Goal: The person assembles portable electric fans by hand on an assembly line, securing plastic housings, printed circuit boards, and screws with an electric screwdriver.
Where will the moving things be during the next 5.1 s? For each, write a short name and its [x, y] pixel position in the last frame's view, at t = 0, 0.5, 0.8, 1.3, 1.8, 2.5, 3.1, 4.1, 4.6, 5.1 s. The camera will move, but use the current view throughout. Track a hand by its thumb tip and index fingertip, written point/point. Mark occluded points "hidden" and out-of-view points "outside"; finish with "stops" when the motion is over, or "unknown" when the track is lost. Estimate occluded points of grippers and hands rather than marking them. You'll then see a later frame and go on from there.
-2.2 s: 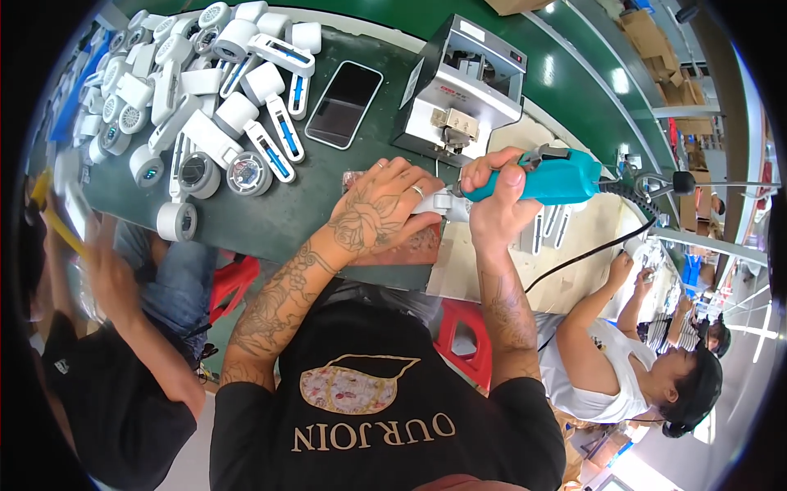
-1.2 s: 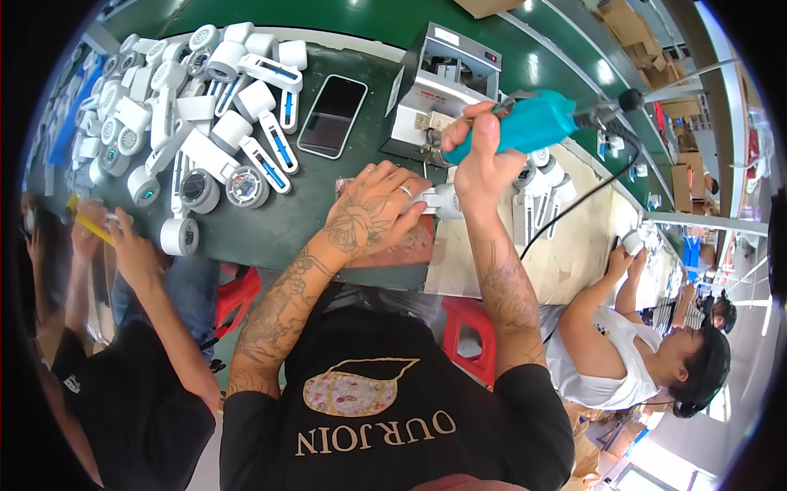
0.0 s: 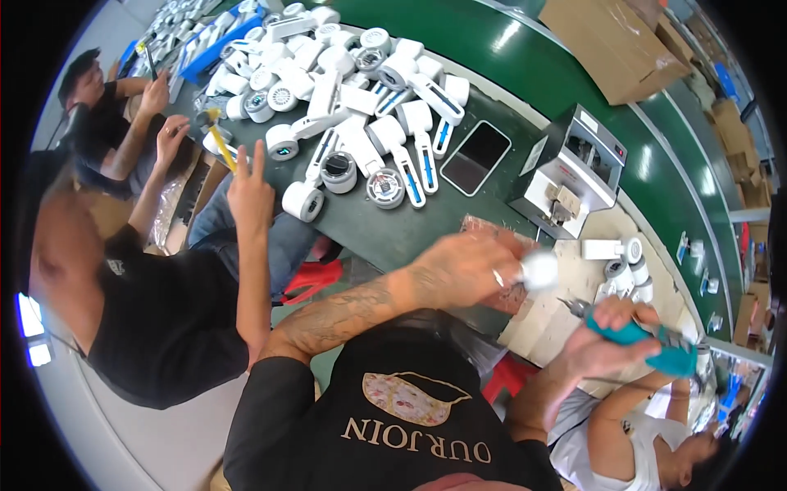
teal electric screwdriver: [639, 340] [617, 344] [612, 364] [608, 358] [614, 321] [607, 305] [608, 302] [622, 204] [619, 257] [607, 253]
white handheld fan: [611, 249] [611, 249] [606, 236] [596, 271] [527, 274] [523, 274] [523, 275] [528, 263] stops
left hand: [497, 277]/[503, 260] [474, 155]/[474, 125] [611, 248]/[604, 235] [585, 283]/[593, 269] [518, 286]/[525, 269] [518, 285]/[527, 266] [514, 287]/[520, 271] [526, 276]/[534, 249] stops
right hand: [654, 349]/[638, 306] [610, 343]/[600, 311] [605, 366]/[598, 333] [595, 355]/[595, 326] [604, 335]/[595, 276] [603, 316]/[586, 265] [597, 311]/[580, 259] [603, 184]/[591, 179] [605, 242]/[593, 225] [590, 240]/[575, 235]

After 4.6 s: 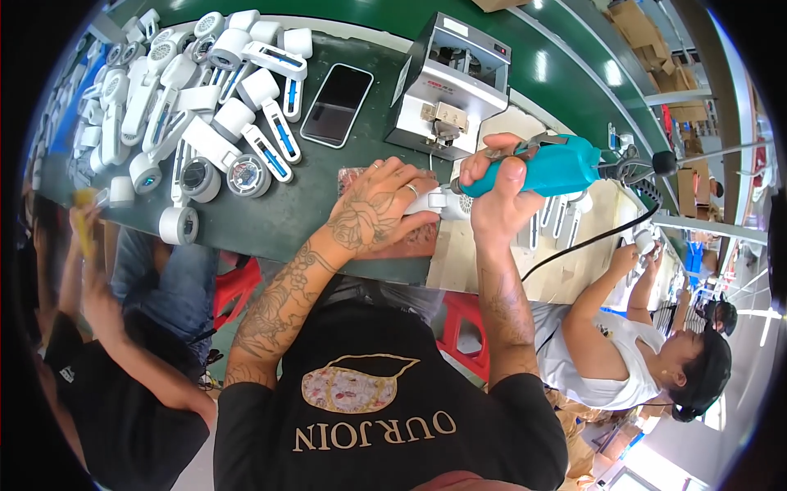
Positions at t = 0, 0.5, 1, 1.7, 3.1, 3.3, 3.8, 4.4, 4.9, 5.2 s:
teal electric screwdriver: [536, 171] [521, 169] [531, 115] [533, 198] [564, 282] [556, 280] [557, 314] [577, 233] [519, 110] [541, 153]
white handheld fan: [434, 203] [431, 201] [432, 202] [434, 200] [124, 54] hidden hidden hidden hidden hidden
white handheld fan: [529, 221] [529, 221] [529, 221] [529, 221] [529, 221] [529, 221] [525, 195] [440, 199] stops
left hand: [434, 216]/[431, 184] [434, 215]/[433, 182] [429, 206]/[432, 184] [428, 206]/[433, 183] [133, 52]/[111, 67] [424, 86]/[421, 59] [529, 209]/[510, 178] [426, 205]/[432, 178] [432, 213]/[434, 182] [431, 211]/[432, 179]
right hand: [514, 159]/[495, 141] [495, 160]/[476, 158] [499, 96]/[486, 95] [515, 193]/[491, 171] [554, 279]/[533, 244] [544, 292]/[523, 250] [538, 324]/[527, 279] [585, 249]/[536, 193] [493, 94]/[475, 93] [514, 139]/[491, 126]

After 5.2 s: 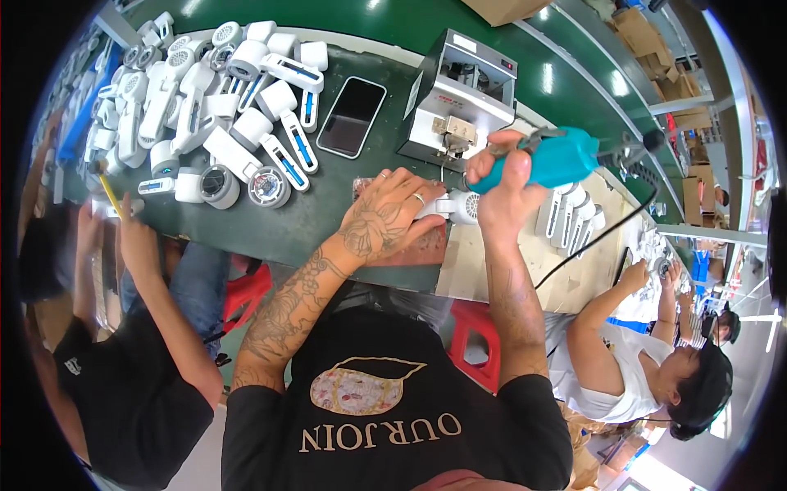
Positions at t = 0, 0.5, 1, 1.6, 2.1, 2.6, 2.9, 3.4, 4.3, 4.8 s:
teal electric screwdriver: [541, 163] [519, 171] [536, 150] [541, 160] [525, 197] [513, 193] [571, 275] [568, 282] [580, 291] [543, 219]
white handheld fan: [443, 206] [439, 208] [438, 205] [438, 203] [438, 206] [428, 202] [336, 157] hidden hidden hidden
white handheld fan: [552, 209] [552, 209] [552, 209] [552, 209] [552, 209] [552, 209] [552, 209] [552, 209] [496, 217] [445, 229]
left hand: [438, 221]/[439, 190] [436, 223]/[438, 190] [436, 219]/[436, 189] [430, 212]/[436, 187] [432, 215]/[437, 192] [427, 212]/[428, 186] [328, 182]/[318, 153] [194, 59]/[193, 47] [483, 223]/[489, 204] [438, 230]/[431, 214]
right hand: [515, 150]/[494, 139] [497, 165]/[477, 161] [507, 136]/[492, 130] [523, 150]/[492, 140] [503, 198]/[482, 178] [473, 196]/[470, 180] [593, 292]/[554, 247] [563, 291]/[541, 254] [579, 303]/[548, 260] [537, 228]/[501, 184]

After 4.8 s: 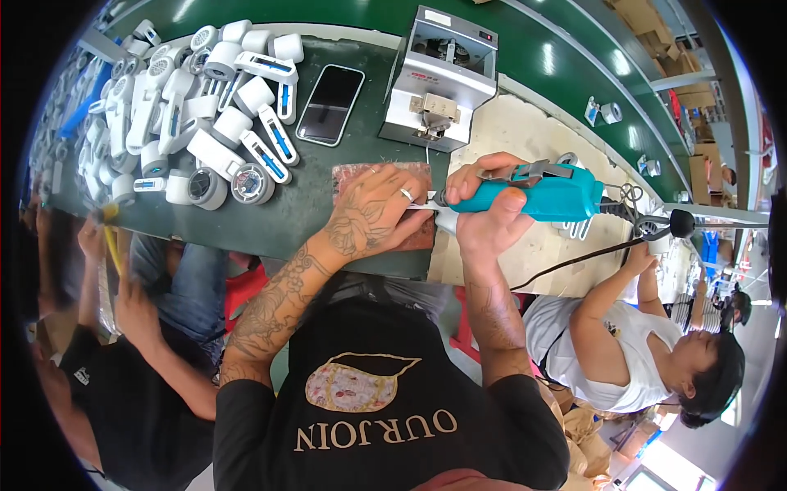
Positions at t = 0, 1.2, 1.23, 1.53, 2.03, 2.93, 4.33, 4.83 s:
teal electric screwdriver: [531, 195] [549, 147] [542, 136] [507, 88] [516, 138] [504, 145] [517, 179] [518, 186]
white handheld fan: [430, 211] [432, 205] [432, 200] [427, 189] [424, 190] stops
left hand: [425, 213]/[417, 197] [426, 200]/[423, 180] [426, 200]/[423, 178] [425, 206]/[427, 174] [426, 203]/[424, 171] [426, 202]/[423, 173] [414, 198]/[422, 173] [415, 209]/[415, 197]
right hand: [522, 205]/[485, 160] [536, 151]/[502, 131] [523, 129]/[496, 116] [474, 75]/[462, 73] [485, 125]/[467, 116] [472, 135]/[459, 139] [493, 175]/[474, 154] [510, 194]/[476, 153]

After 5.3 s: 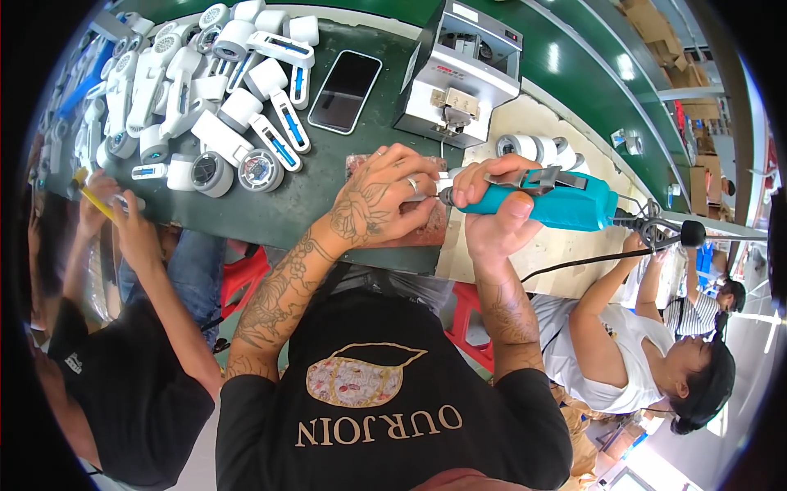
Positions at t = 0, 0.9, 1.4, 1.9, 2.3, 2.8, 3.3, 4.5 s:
teal electric screwdriver: [541, 201] [532, 186] [568, 223] [566, 259] [556, 290] [540, 268] [565, 213] [532, 145]
white handheld fan: [435, 188] [439, 185] [436, 213] hidden hidden hidden hidden hidden
white handheld fan: [513, 152] [513, 152] [513, 152] [513, 152] [526, 175] [476, 189] [446, 190] [440, 184]
left hand: [428, 203]/[427, 191] [428, 189]/[443, 169] [417, 228]/[426, 208] [85, 148]/[77, 137] [526, 218]/[527, 184] [451, 201]/[478, 172] [433, 197]/[440, 175] [436, 199]/[438, 165]
right hand: [527, 208]/[494, 160] [506, 188]/[493, 170] [588, 225]/[544, 195] [572, 269]/[538, 218] [538, 297]/[527, 255] [516, 270]/[515, 240] [565, 228]/[515, 169] [505, 135]/[482, 127]

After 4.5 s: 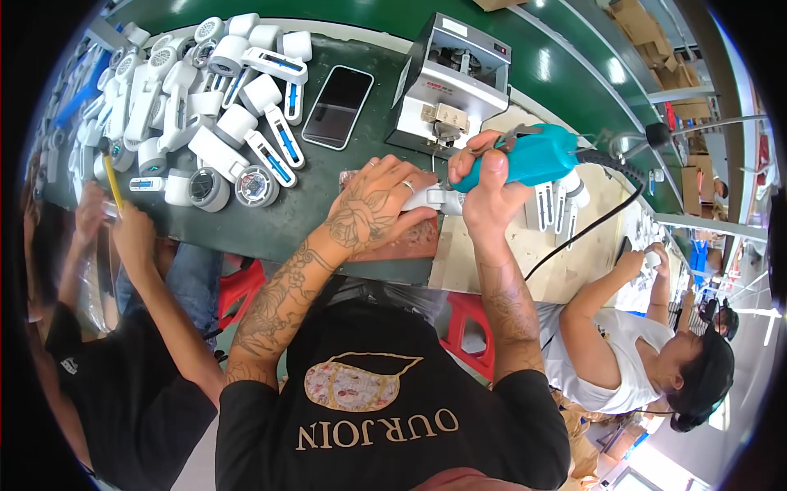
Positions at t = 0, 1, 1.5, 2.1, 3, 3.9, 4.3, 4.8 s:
teal electric screwdriver: [521, 160] [516, 116] [534, 185] [517, 188] [559, 275] [562, 291] [570, 170] [513, 108]
white handheld fan: [541, 199] [541, 199] [541, 199] [541, 199] [541, 199] [478, 197] [440, 201] [430, 203]
left hand: [429, 212]/[431, 179] [425, 204]/[429, 181] [424, 204]/[430, 179] [420, 198]/[419, 175] [181, 43]/[170, 31] [464, 208]/[464, 187] [429, 211]/[427, 188] [432, 216]/[431, 185]
right hand: [496, 150]/[474, 142] [483, 104]/[472, 103] [515, 182]/[485, 155] [486, 187]/[472, 175] [551, 288]/[524, 243] [552, 307]/[529, 260] [553, 164]/[521, 132] [482, 99]/[473, 96]

